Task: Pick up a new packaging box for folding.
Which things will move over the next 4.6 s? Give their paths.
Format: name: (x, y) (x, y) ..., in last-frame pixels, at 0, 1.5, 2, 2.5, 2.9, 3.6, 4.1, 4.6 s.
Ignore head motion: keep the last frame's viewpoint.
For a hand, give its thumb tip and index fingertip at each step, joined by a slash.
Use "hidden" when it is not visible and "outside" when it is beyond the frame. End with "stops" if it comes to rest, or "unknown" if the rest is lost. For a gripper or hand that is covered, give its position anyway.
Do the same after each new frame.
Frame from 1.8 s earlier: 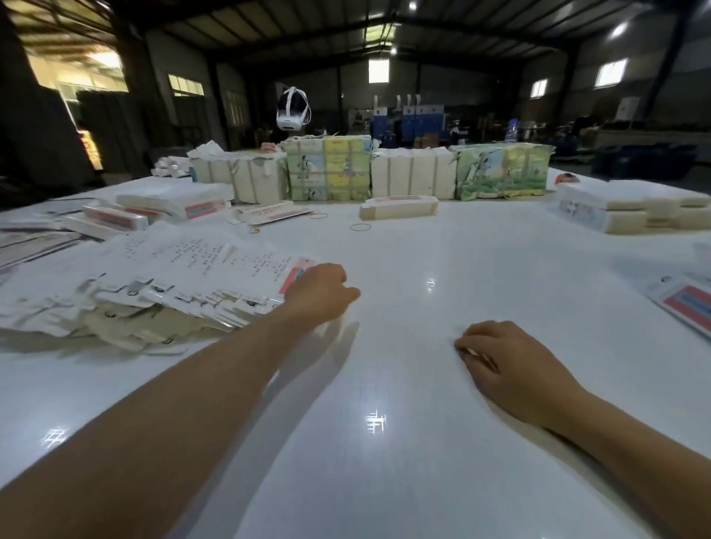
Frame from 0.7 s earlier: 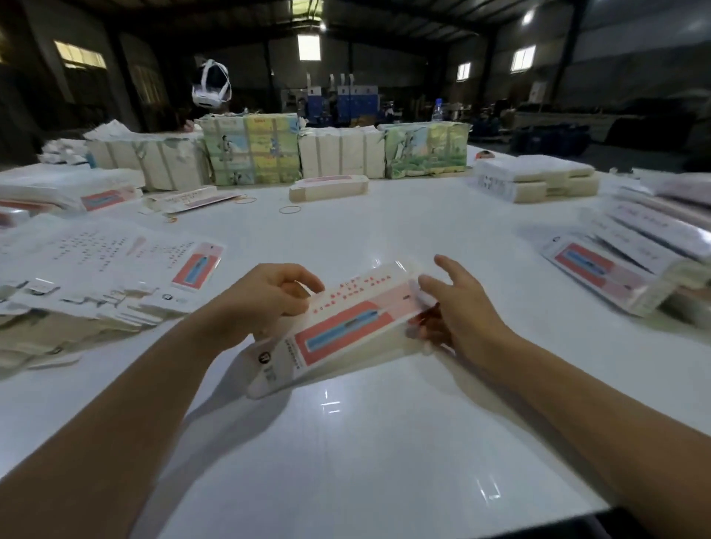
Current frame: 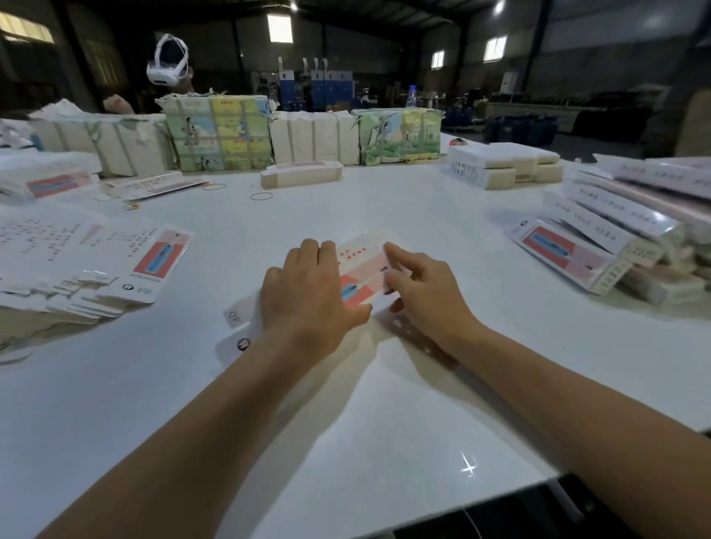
left hand: (371, 298)/(333, 242) (351, 299)/(331, 264) (358, 311)/(345, 273) (361, 297)/(342, 260) (369, 303)/(344, 263) (362, 302)/(340, 249) (366, 301)/(343, 250) (374, 298)/(345, 249)
right hand: (388, 269)/(377, 243) (383, 273)/(371, 262) (384, 276)/(375, 256) (380, 265)/(437, 222) (384, 268)/(376, 258) (391, 257)/(372, 251) (404, 266)/(375, 234) (388, 261)/(375, 251)

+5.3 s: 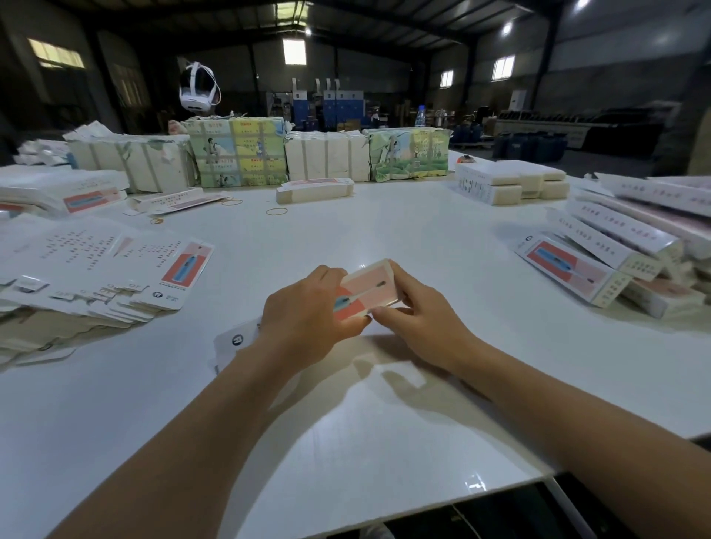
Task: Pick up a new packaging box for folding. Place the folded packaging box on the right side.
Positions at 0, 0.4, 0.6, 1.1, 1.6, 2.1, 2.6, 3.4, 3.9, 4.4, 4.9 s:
white and pink packaging box: (318, 310) (348, 310) (470, 194) outside (637, 206) stops
white and pink packaging box: (167, 267) (167, 267) (167, 267) (167, 267) (167, 267) (167, 267) (154, 265) (342, 320) (344, 318) (327, 302) (327, 306)
left hand: (369, 308)/(344, 270) (368, 324)/(351, 280) (351, 298)/(328, 259) (341, 316)/(321, 313) (350, 311)/(343, 297) (320, 281)/(312, 290) (185, 275)/(127, 258) (305, 302)/(308, 302) (393, 329)/(363, 270) (375, 306)/(337, 245) (373, 309)/(356, 268)
right hand: (374, 305)/(364, 280) (378, 318)/(363, 265) (436, 238)/(441, 195) outside (477, 211)/(465, 203) (396, 310)/(385, 306) (399, 321)/(387, 318) (415, 277)/(405, 271) (417, 274)/(420, 242) (395, 294)/(386, 265) (394, 312)/(387, 308)

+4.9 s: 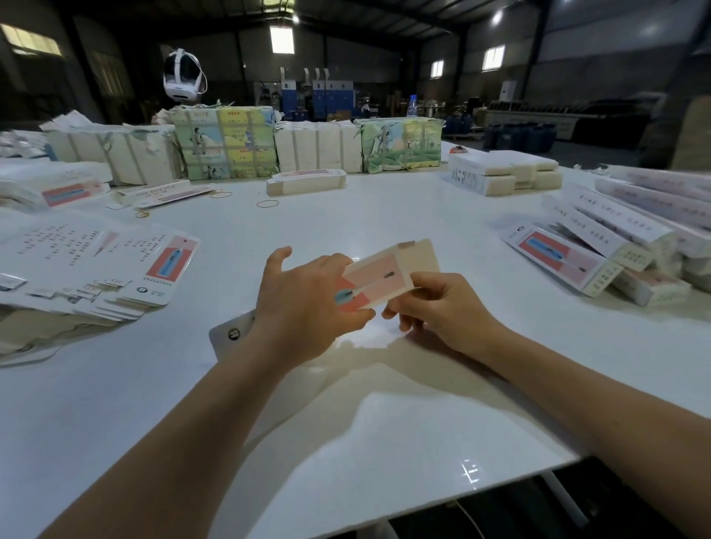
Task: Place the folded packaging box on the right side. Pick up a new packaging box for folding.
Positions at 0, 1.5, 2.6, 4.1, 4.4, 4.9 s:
white and pink packaging box: (322, 300) (324, 304) (330, 305) (318, 315) (467, 172) outside
left hand: (370, 303)/(352, 260) (383, 312)/(355, 271) (382, 313)/(355, 258) (379, 326)/(358, 278) (343, 309)/(332, 283) (327, 322)/(328, 309)
right hand: (391, 305)/(384, 301) (395, 277)/(381, 252) (402, 270)/(398, 239) (378, 327)/(369, 277) (496, 196)/(499, 176) outside

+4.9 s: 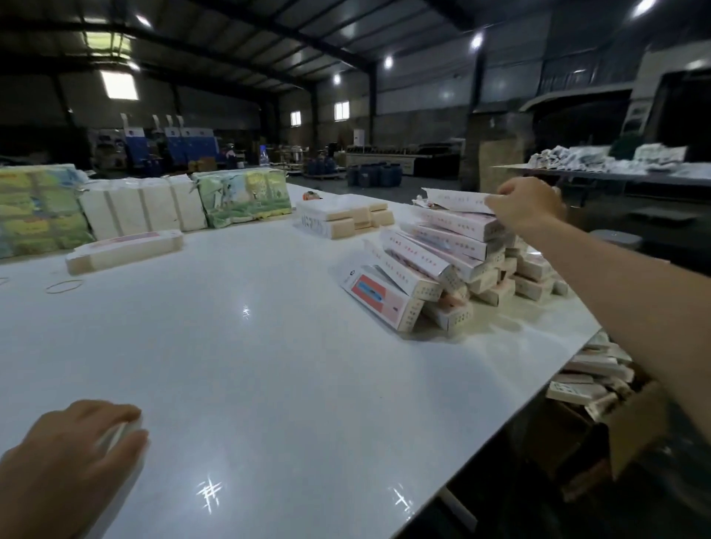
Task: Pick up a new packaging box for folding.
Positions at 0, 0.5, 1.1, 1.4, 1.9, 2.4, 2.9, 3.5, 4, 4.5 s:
white and pink packaging box: (467, 201) (421, 212) stops
white and pink packaging box: outside outside outside outside outside (112, 457) (95, 427) (73, 437) (63, 433) (67, 437)
left hand: (132, 441)/(137, 420) (137, 420)/(147, 404) outside outside outside (99, 436)/(92, 422) (184, 403)/(131, 344) (173, 414)/(127, 348) (156, 422)/(133, 374) (162, 418)/(137, 366)
right hand: (492, 198)/(495, 199) (231, 304)/(220, 296) (199, 400)/(183, 389) (196, 400)/(181, 389) (195, 398)/(183, 381) (218, 363)/(221, 364) (210, 347)/(206, 311) (176, 411)/(161, 393) (189, 368)/(197, 339) (193, 369)/(177, 342)

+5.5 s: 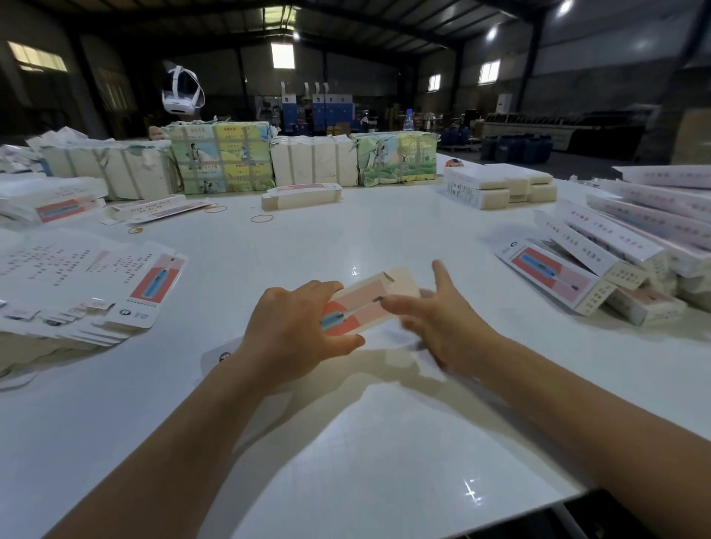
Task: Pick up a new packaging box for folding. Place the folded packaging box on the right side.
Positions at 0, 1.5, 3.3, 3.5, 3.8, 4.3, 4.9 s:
white and pink packaging box: (317, 322) (316, 323) outside (688, 172) stops
white and pink packaging box: (136, 282) (136, 282) (136, 282) (136, 282) (136, 282) (136, 282) (108, 272)
right hand: (378, 303)/(419, 261) (404, 294)/(376, 297) outside outside (436, 258)/(425, 257) (404, 319)/(394, 316) (405, 323)/(394, 320)

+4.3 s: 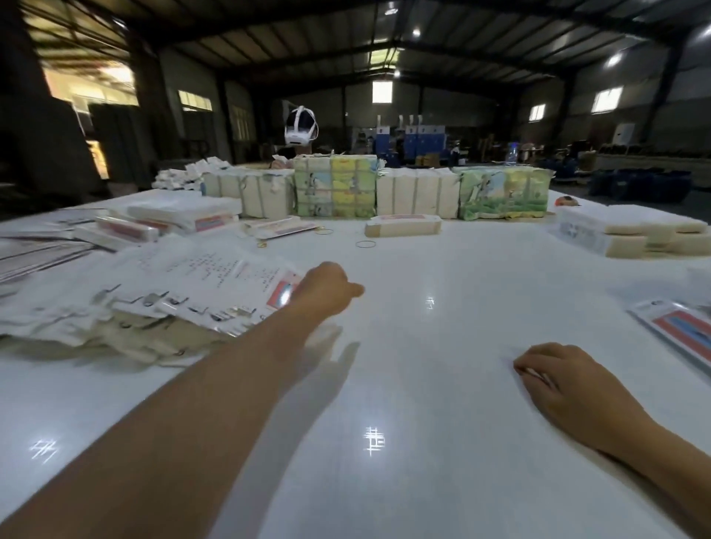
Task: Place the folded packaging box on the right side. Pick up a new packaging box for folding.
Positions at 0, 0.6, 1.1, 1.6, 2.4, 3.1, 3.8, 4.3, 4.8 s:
white and pink packaging box: (261, 291) (249, 281) (446, 355) (455, 345) (441, 344) (429, 343) (433, 361) (430, 356) (426, 367)
left hand: (364, 286)/(347, 290) (253, 280)/(233, 268) (411, 330)/(415, 332) (506, 389)/(464, 313) (465, 374)/(448, 310) (476, 369)/(449, 331) (490, 391)/(460, 347) (480, 378)/(457, 337) (500, 371)/(466, 332)
right hand: (525, 370)/(511, 364) (525, 375)/(511, 369) (545, 333)/(541, 318) (541, 332)/(556, 290) (507, 358)/(509, 334) (541, 329)/(539, 313) (518, 350)/(508, 330) (509, 343)/(577, 293) (506, 343)/(494, 331)

